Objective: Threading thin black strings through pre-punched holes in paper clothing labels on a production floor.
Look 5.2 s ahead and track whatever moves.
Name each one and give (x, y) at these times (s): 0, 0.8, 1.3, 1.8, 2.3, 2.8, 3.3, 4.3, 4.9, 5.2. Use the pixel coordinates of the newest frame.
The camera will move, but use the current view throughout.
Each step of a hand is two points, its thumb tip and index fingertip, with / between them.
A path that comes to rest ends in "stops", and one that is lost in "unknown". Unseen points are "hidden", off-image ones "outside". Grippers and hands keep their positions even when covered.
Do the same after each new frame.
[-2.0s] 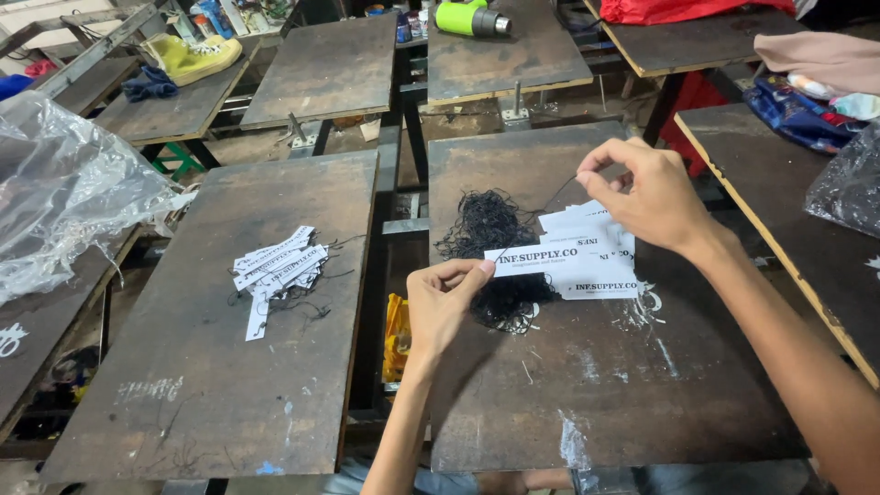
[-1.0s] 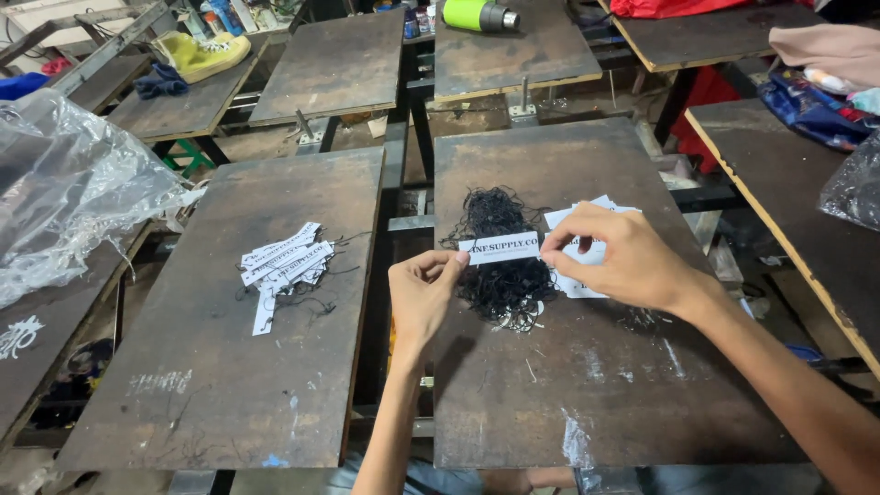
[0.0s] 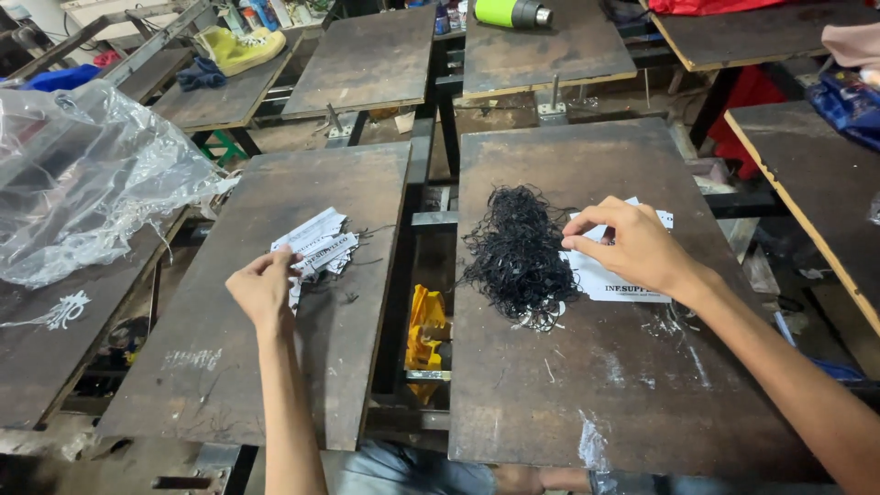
thin black string: hidden hidden hidden hidden (547, 285) (547, 274) (544, 255) (524, 228) (517, 234) (509, 244)
left hand: (288, 251)/(291, 254) (326, 249)/(329, 263) (470, 292)/(474, 303) (518, 292)/(521, 301) (540, 282)/(547, 280) (539, 276)/(541, 272) (530, 253)/(536, 253) (512, 195)/(522, 189) (490, 208)/(496, 195) (496, 199)/(501, 187)
right hand: (571, 240)/(566, 235) (563, 284)/(564, 287) (548, 323)/(556, 328) (550, 317)/(561, 323) (551, 281)/(554, 285) (551, 267)/(555, 271) (565, 249)/(557, 242) (540, 252)/(535, 251) (550, 264)/(545, 256) (529, 304)/(527, 292)

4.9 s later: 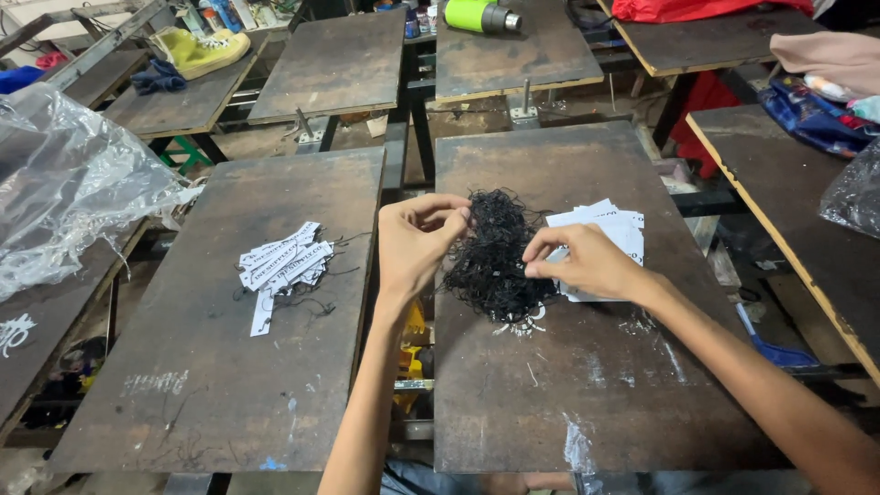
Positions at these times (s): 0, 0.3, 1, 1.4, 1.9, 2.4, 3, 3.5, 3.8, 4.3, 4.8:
thin black string: (496, 239) (489, 250) (496, 244) (484, 228) (514, 249) (495, 244) (510, 241) (539, 249) (529, 253) (518, 254) (526, 261)
left hand: (469, 214)/(475, 201) (475, 205)/(479, 193) (499, 220)/(503, 213) (420, 212)/(428, 203) (511, 248)/(515, 241) (460, 229)/(466, 221) (471, 253)/(478, 241) (540, 255)/(546, 239) (521, 254)/(525, 244) (513, 255)/(515, 246) (519, 261)/(525, 251)
right hand: (529, 268)/(524, 260) (510, 309)/(507, 297) (495, 267)/(490, 259) (550, 240)/(544, 241) (514, 264)/(500, 250) (541, 269)/(537, 282) (556, 243)/(546, 243) (549, 247)/(551, 225) (584, 291)/(586, 276) (591, 279)/(590, 275) (556, 258)/(554, 252)

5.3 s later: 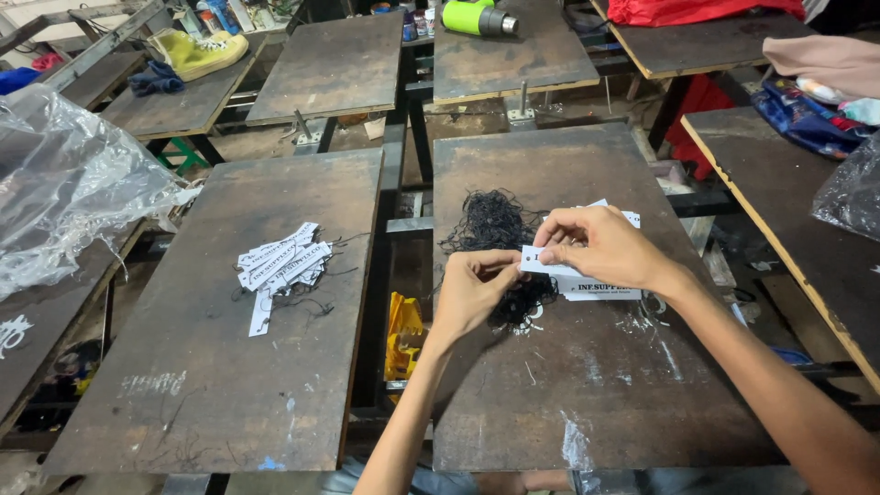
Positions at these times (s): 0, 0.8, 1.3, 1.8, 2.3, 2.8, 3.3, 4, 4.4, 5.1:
white paper label: (565, 263) (559, 264) (553, 263) (534, 258) (509, 251) (462, 214) (484, 256) (406, 231) (314, 219) (287, 253)
thin black string: (523, 265) (518, 263) (512, 259) (523, 223) (510, 224) (476, 244) (496, 222) (379, 235) (285, 230) hidden
left hand: (525, 265)/(530, 254) (521, 263)/(527, 258) (512, 264)/(519, 259) (486, 268)/(498, 260) (464, 257)/(475, 250) (426, 226)/(431, 221) (448, 244)/(455, 236) (373, 238)/(379, 231) (284, 234)/(289, 232) (256, 263)/(262, 266)
right hand: (535, 256)/(538, 251) (525, 257)/(515, 253) (519, 252)/(520, 258) (549, 193)/(552, 190) (561, 220)/(562, 221) (537, 280)/(541, 281) (552, 219)/(553, 218) (514, 254)/(509, 252) (530, 247)/(521, 247) (553, 252)/(546, 251)

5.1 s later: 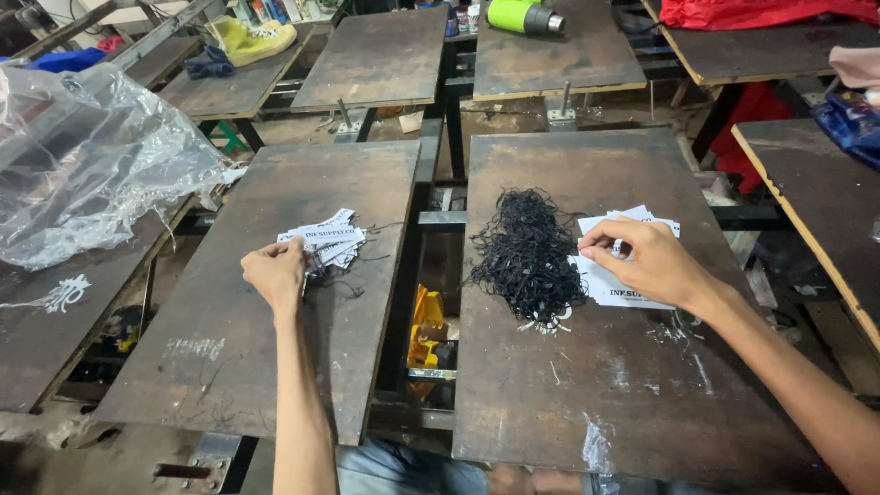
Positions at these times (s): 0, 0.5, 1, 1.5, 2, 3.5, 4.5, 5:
thin black string: hidden hidden hidden hidden (534, 251) (544, 247) (531, 222) (530, 258)
left hand: (297, 244)/(302, 247) (288, 239)/(284, 247) (422, 246)/(422, 252) (505, 259)/(501, 262) (516, 243)/(527, 248) (527, 211)/(530, 207) (522, 214)/(525, 208) (527, 250)/(527, 243)
right hand: (591, 254)/(584, 253) (596, 265)/(590, 264) (555, 309)/(552, 305) (539, 279)/(539, 274) (556, 256)/(552, 253) (561, 295)/(559, 290) (615, 286)/(605, 271) (620, 281)/(621, 282)

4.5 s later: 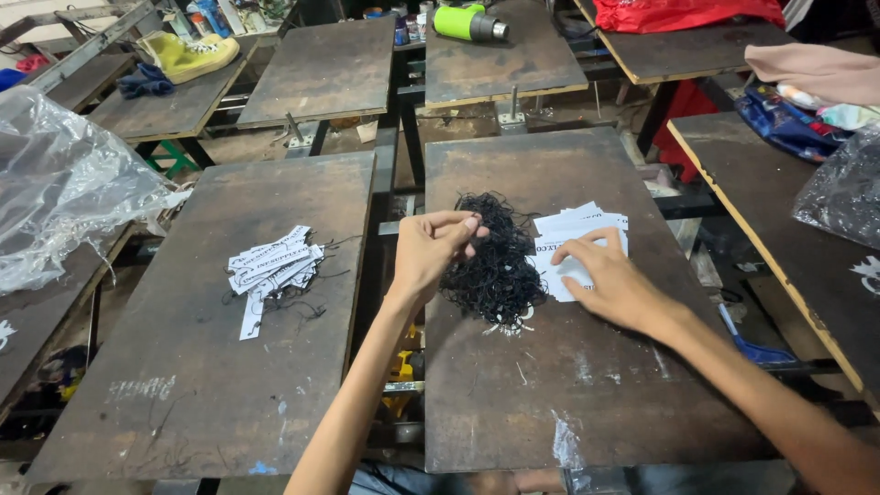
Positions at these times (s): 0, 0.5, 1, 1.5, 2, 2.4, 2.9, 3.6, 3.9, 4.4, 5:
white paper label: hidden (578, 254) (578, 254) (577, 253) (560, 267) (544, 271) (539, 274) (535, 267) (532, 266) (515, 258) (495, 258)
thin black string: (484, 228) (486, 263) (495, 274) (497, 276) (507, 276) (504, 273) (499, 272) (501, 268) (494, 261) (503, 241) (522, 214)
left hand: (475, 221)/(478, 214) (482, 256)/(483, 249) (490, 276)/(492, 268) (494, 274)/(498, 264) (501, 277)/(505, 267) (503, 273)/(509, 261) (500, 275)/(508, 260) (498, 272)/(503, 264) (496, 267)/(503, 260) (479, 264)/(487, 257) (461, 261)/(468, 255)
right hand: (570, 283)/(560, 270) (576, 278)/(577, 279) (576, 272)/(577, 275) (573, 263)/(577, 268) (540, 245)/(546, 255) (520, 250)/(526, 261) (514, 253)/(521, 267) (509, 257)/(508, 259) (501, 263)/(499, 263) (531, 226)/(530, 226) (587, 188)/(588, 182)

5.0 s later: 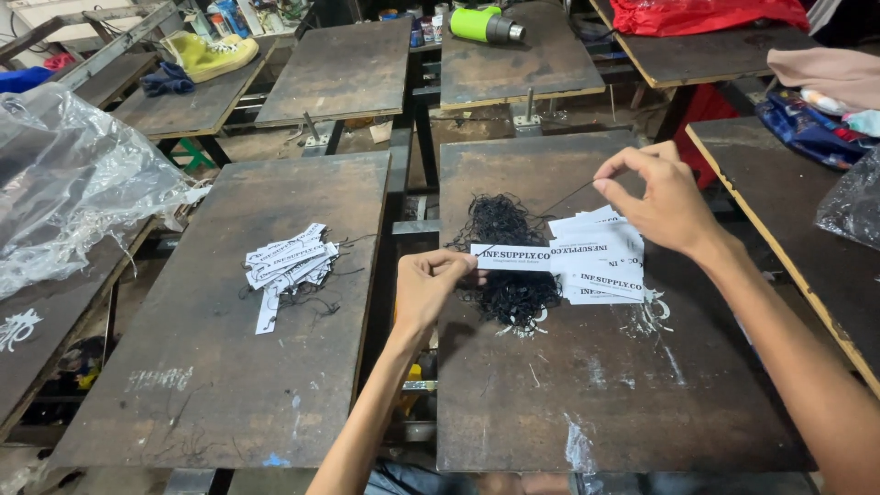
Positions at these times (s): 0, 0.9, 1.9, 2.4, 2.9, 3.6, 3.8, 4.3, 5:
white paper label: (513, 257) (441, 225) (285, 251) stops
thin black string: (539, 214) (413, 227) hidden hidden hidden hidden hidden hidden hidden
left hand: (477, 260)/(484, 254) (406, 234)/(411, 230) (259, 269)/(261, 270) (267, 259)/(265, 263) (445, 283)/(443, 285) (525, 301)/(532, 299) (529, 303)/(534, 299) (540, 290)/(546, 287) (512, 258)/(519, 263)
right hand: (605, 190)/(606, 184) (533, 265)/(528, 263) (554, 279)/(551, 276) (514, 317)/(517, 316) (520, 307)/(521, 307) (536, 274)/(532, 276) (545, 260)/(539, 262) (540, 251)/(539, 258) (544, 267)/(546, 284)

